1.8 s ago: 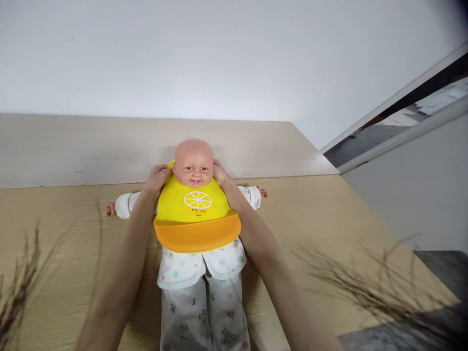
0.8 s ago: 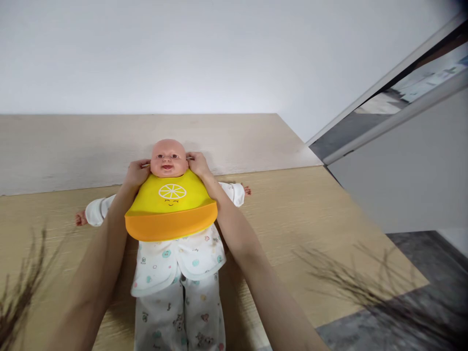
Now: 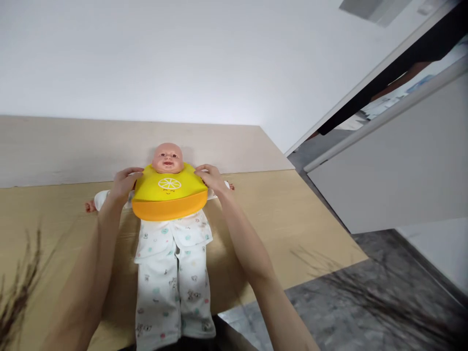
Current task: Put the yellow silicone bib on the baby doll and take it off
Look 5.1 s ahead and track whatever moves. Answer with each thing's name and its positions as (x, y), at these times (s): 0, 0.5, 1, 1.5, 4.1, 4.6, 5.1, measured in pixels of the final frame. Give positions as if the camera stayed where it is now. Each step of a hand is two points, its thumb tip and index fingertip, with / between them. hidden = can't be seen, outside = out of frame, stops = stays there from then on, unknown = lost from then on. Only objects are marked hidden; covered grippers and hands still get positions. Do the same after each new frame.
left hand: (146, 175)/(145, 172) (134, 195)/(137, 193) (102, 209)/(98, 206) (102, 200)/(102, 201) (165, 350)/(182, 325) outside (110, 262)/(115, 259)
right hand: (195, 173)/(195, 172) (195, 196)/(198, 191) (228, 196)/(228, 197) (225, 187)/(228, 194) outside/(190, 324) (201, 348)/(188, 325) (234, 249)/(229, 247)

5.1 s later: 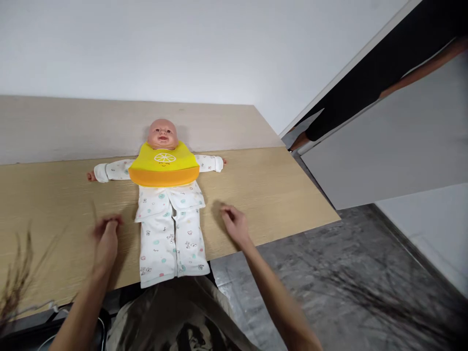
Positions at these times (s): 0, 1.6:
left hand: (115, 224)/(120, 222) (150, 138)/(155, 140)
right hand: (224, 212)/(220, 212) (181, 132)/(180, 140)

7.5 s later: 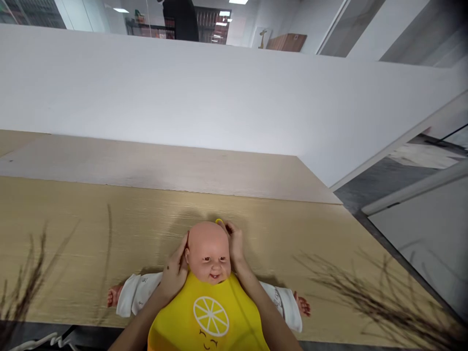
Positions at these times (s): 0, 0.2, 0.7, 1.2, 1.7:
yellow silicone bib with orange pocket: (209, 330) (209, 325) (205, 325) (207, 320) (211, 329)
left hand: (187, 251)/(191, 234) (186, 251)/(193, 234) (185, 249)/(188, 232) (177, 247)/(179, 230) (198, 274)/(204, 245)
right hand: (219, 220)/(221, 233) (221, 221)/(221, 231) (223, 223)/(219, 226) (243, 221)/(245, 228) (201, 285)/(204, 274)

